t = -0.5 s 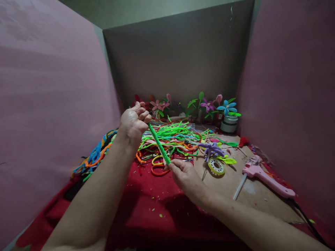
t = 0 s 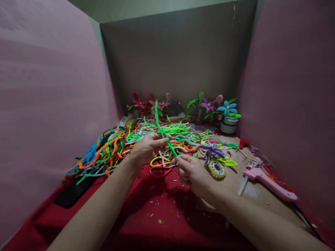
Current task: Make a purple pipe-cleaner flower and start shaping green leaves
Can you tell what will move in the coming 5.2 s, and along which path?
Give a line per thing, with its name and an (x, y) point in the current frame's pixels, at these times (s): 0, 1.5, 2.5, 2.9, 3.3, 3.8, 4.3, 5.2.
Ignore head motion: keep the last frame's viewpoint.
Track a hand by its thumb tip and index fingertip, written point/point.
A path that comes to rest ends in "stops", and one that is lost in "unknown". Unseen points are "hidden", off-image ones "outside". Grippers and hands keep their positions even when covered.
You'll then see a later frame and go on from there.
green pipe cleaners: (170, 144) (158, 143) (181, 151) (180, 152) (179, 156) (185, 166) (177, 153) (166, 156)
left hand: (169, 141)/(170, 140) (162, 142)/(159, 147) (177, 158)/(181, 150) (181, 154)/(180, 156) (175, 157)/(181, 153) (175, 154)/(178, 149) (177, 153)/(174, 155) (167, 144)/(164, 147)
right hand: (175, 156)/(174, 163) (181, 149)/(179, 152) (178, 153)/(178, 159) (180, 150)/(180, 158) (179, 153)/(179, 163) (176, 155)/(175, 157) (172, 159)/(174, 158) (172, 175)/(168, 178)

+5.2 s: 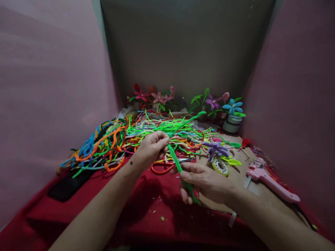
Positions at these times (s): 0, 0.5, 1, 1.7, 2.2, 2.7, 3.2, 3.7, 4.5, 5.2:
green pipe cleaners: (172, 151) (179, 148) (194, 141) (183, 150) (174, 147) (172, 141) (176, 145) (178, 147) (177, 151) (183, 161)
left hand: (173, 139)/(169, 142) (177, 145)/(172, 153) (152, 128)/(148, 124) (182, 151)/(182, 155) (174, 137)/(169, 139) (181, 144)/(175, 149) (181, 143)/(175, 144) (180, 148)/(183, 147) (181, 159)/(172, 162) (177, 163)/(178, 165)
right hand: (179, 172)/(174, 174) (173, 149)/(180, 156) (190, 137)/(194, 144) (174, 162)/(179, 168) (175, 151)/(175, 156) (178, 151)/(179, 155) (178, 153)/(176, 155) (183, 151)/(182, 153) (185, 163)/(183, 171) (186, 160)/(187, 171)

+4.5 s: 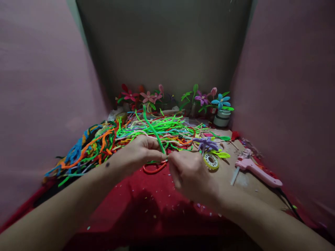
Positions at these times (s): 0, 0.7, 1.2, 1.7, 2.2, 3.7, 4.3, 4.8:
green pipe cleaners: (163, 151) (168, 160) (167, 151) (169, 155) (167, 151) (167, 166) (165, 170) (165, 163)
left hand: (168, 158)/(159, 162) (162, 163)/(164, 164) (169, 159)/(161, 169) (165, 151)/(163, 159) (162, 140)/(156, 148) (164, 155)/(158, 161) (162, 156)/(157, 161) (161, 149)/(157, 157)
right hand: (171, 161)/(170, 169) (171, 158)/(173, 169) (169, 165)/(173, 176) (170, 158)/(169, 168) (165, 158)/(168, 168) (161, 163)/(162, 167) (163, 155)/(161, 156) (159, 156)/(160, 161)

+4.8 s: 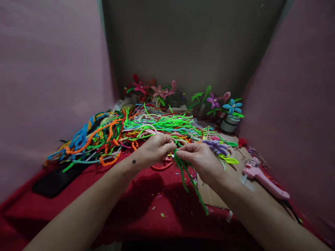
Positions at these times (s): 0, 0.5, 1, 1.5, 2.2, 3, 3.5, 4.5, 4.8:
green pipe cleaners: (180, 161) (184, 163) (183, 165) (186, 166) (180, 160) stops
left hand: (176, 146)/(171, 154) (176, 146)/(174, 151) (177, 143)/(173, 151) (183, 142)/(182, 147) (178, 138)/(175, 144) (182, 146)/(177, 150) (184, 149)/(178, 151) (183, 149)/(176, 154) (187, 157)/(181, 161)
right hand: (175, 153)/(175, 158) (175, 155)/(178, 163) (174, 151)/(174, 159) (175, 152)/(176, 158) (176, 163)/(175, 171) stops

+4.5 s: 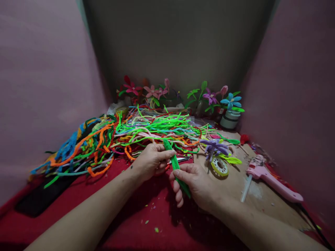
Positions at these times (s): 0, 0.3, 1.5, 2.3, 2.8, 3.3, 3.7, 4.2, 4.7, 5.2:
green pipe cleaners: (175, 164) (176, 164) (176, 156) (176, 159) (179, 173) (178, 169) (177, 156) (178, 157) (177, 161) (179, 152)
left hand: (177, 153)/(170, 159) (182, 161)/(175, 166) (181, 162)/(178, 164) (175, 150)/(169, 151) (178, 170)/(181, 173) (174, 166)/(173, 173) (172, 159)/(172, 164) (172, 158)/(173, 163) (172, 162)/(173, 169) (173, 155)/(174, 157)
right hand: (171, 172)/(171, 179) (171, 172)/(171, 179) (175, 167)/(174, 173) (175, 166)/(174, 173) (175, 173)/(177, 181) (178, 165)/(179, 175) (186, 158)/(186, 159) (185, 155)/(185, 158) (182, 160)/(180, 167) (179, 161)/(180, 165)

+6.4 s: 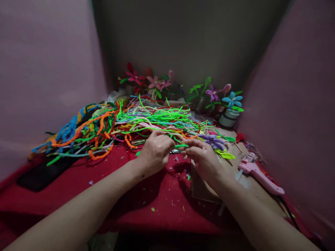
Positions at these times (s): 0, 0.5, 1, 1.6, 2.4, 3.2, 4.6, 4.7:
green pipe cleaners: (178, 146) (145, 151) (173, 135) (172, 140) (174, 147) (174, 149) stops
left hand: (170, 147)/(173, 151) (174, 155)/(173, 162) (167, 129)/(163, 126) (180, 149)/(177, 151) (176, 139)/(173, 140) (178, 143)/(173, 149) (176, 141)/(174, 142) (176, 142)/(174, 144)
right hand: (184, 150)/(183, 145) (177, 162)/(178, 167) (181, 147)/(183, 152) (177, 151)/(178, 156) (177, 155)/(179, 162) (173, 153)/(175, 158) (175, 155)/(175, 159) (176, 155)/(175, 159)

